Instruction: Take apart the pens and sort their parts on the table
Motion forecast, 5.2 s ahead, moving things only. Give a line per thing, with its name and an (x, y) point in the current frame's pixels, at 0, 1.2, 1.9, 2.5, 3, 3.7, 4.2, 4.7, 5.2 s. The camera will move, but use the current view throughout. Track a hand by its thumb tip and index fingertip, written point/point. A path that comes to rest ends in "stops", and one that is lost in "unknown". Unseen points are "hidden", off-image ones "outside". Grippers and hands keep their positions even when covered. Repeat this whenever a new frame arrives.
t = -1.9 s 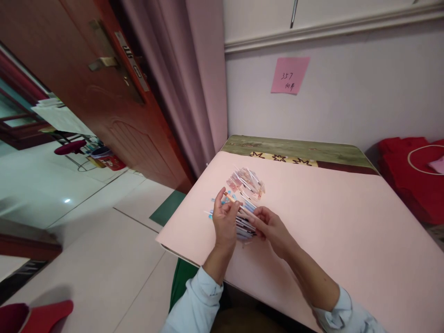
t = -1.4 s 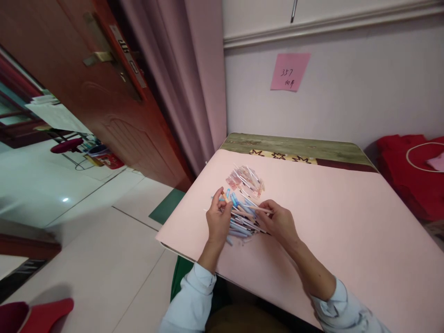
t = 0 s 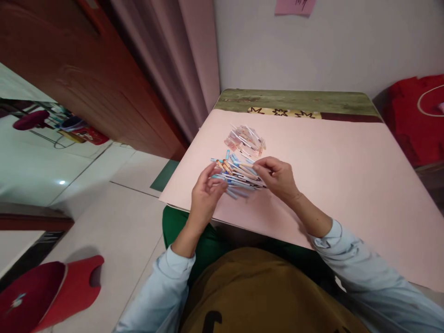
thin pale pink pen: (246, 162) (255, 163) (252, 174) hidden hidden hidden hidden hidden hidden
left hand: (226, 183)/(216, 164) (218, 166)/(215, 161) (251, 209)/(235, 165) (235, 173)/(224, 155) (225, 169)/(220, 156) (209, 162)/(207, 152) (188, 193)/(183, 178) (190, 190)/(180, 176) (190, 189)/(181, 177)
right hand: (255, 167)/(254, 169) (269, 171)/(265, 174) (264, 179)/(264, 179) (242, 201)/(254, 161) (239, 193)/(249, 160) (251, 178)/(258, 156) (336, 229)/(343, 211) (334, 233)/(337, 220) (335, 233)/(338, 220)

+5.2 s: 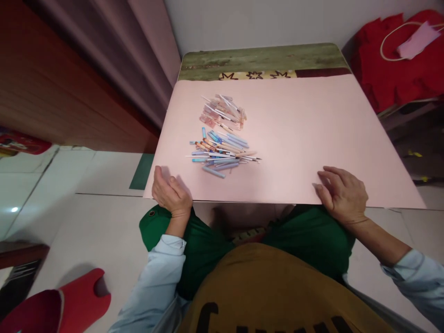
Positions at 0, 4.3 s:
left hand: (173, 179)/(158, 167) (205, 176)/(178, 153)
right hand: (318, 186)/(319, 174) (244, 230)/(240, 234)

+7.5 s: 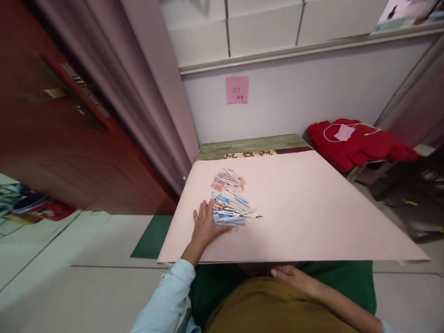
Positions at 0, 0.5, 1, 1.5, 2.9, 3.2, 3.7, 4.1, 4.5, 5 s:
pale peach pen barrel: hidden hidden hidden hidden hidden hidden hidden (254, 212) (252, 214) (249, 198)
left hand: (228, 227)/(211, 200) (227, 231)/(214, 201) (226, 229)/(215, 200) (221, 186)/(223, 179) (250, 148)/(260, 175) (251, 146)/(268, 172) (252, 146)/(269, 172) (247, 171)/(250, 181) (194, 209)/(194, 205) (205, 207)/(204, 201)

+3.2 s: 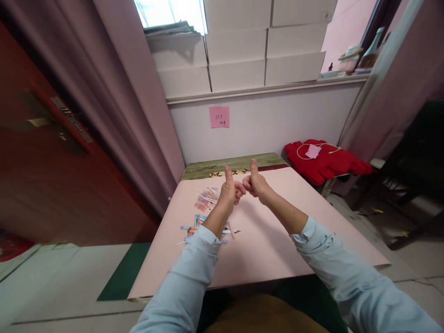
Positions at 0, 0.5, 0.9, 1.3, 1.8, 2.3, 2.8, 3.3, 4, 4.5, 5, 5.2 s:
pale peach pen barrel: hidden hidden (232, 231) (233, 233) (231, 217) (232, 221) (230, 219) (231, 221) (231, 221) (231, 219) (233, 214) (233, 215)
left hand: (227, 169)/(243, 191) (228, 169)/(243, 191) (224, 191)/(229, 200) (176, 233)/(177, 228) (188, 229)/(187, 224) (186, 230)/(187, 227) (220, 226)/(221, 220) (224, 224)/(224, 216) (198, 213)/(202, 207) (202, 213)/(203, 208) (226, 217)/(227, 211) (220, 212)/(221, 208)
right hand: (254, 159)/(251, 185) (255, 161)/(251, 186) (245, 184)/(246, 196) (228, 225)/(238, 229) (232, 217)/(239, 222) (237, 212)/(238, 217) (234, 220)/(234, 219) (234, 218)/(234, 219) (235, 218)/(234, 218) (232, 222)/(236, 222) (239, 216)/(239, 216) (237, 216)/(239, 217)

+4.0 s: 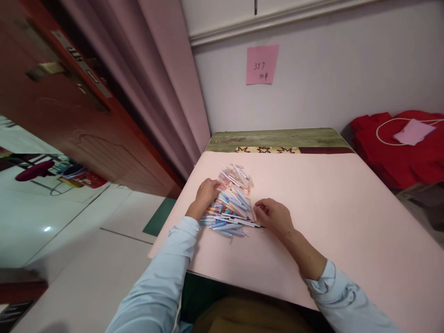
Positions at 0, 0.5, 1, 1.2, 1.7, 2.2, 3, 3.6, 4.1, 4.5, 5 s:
pale peach pen barrel: (253, 211) (252, 209) (256, 203) (255, 204) (254, 212) (256, 209) (255, 206) (255, 206) (259, 201) (266, 200) (269, 197)
white pen refill: hidden hidden hidden hidden hidden (212, 213) (204, 201) (231, 207) (237, 211) (230, 205) (242, 196)
left hand: (216, 192)/(221, 185) (219, 193)/(221, 187) (246, 205)/(249, 198) (240, 199)/(243, 193) (196, 205)/(199, 201) (206, 202)/(208, 200) (208, 196)/(209, 194) (243, 208)/(237, 204) (249, 212)/(244, 208) (242, 206)/(236, 203) (249, 192)/(245, 193)
right hand: (258, 208)/(256, 208) (253, 213)/(259, 213) (263, 208)/(263, 207) (261, 207)/(262, 208) (263, 229)/(263, 228) (263, 217)/(264, 221) (260, 209)/(262, 208) (259, 207)/(261, 208) (265, 204)/(265, 204) (268, 198)/(267, 192) (275, 191)/(275, 193)

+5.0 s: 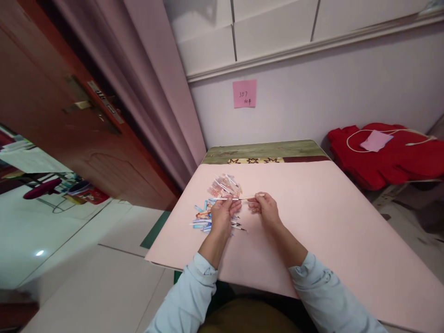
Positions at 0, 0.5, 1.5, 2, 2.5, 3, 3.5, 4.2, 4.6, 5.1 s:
white pen refill: (228, 199) (227, 192) (228, 192) (226, 192) (225, 191) (228, 192) (231, 188) hidden hidden hidden
left hand: (233, 195)/(231, 197) (228, 188)/(229, 191) (231, 188)/(231, 191) (229, 189)/(230, 191) (228, 188)/(229, 191) (231, 189)/(232, 192) (228, 188)/(234, 189) (188, 201)/(186, 200) (193, 208)/(192, 207) (208, 212)/(211, 212)
right hand: (255, 194)/(257, 196) (254, 194)/(256, 194) (253, 195)/(255, 195) (249, 198)/(251, 198) (251, 196)/(253, 196) (248, 199)/(250, 199) (243, 203)/(244, 202) (259, 202)/(257, 201) (258, 205)/(257, 201) (257, 202)/(257, 200)

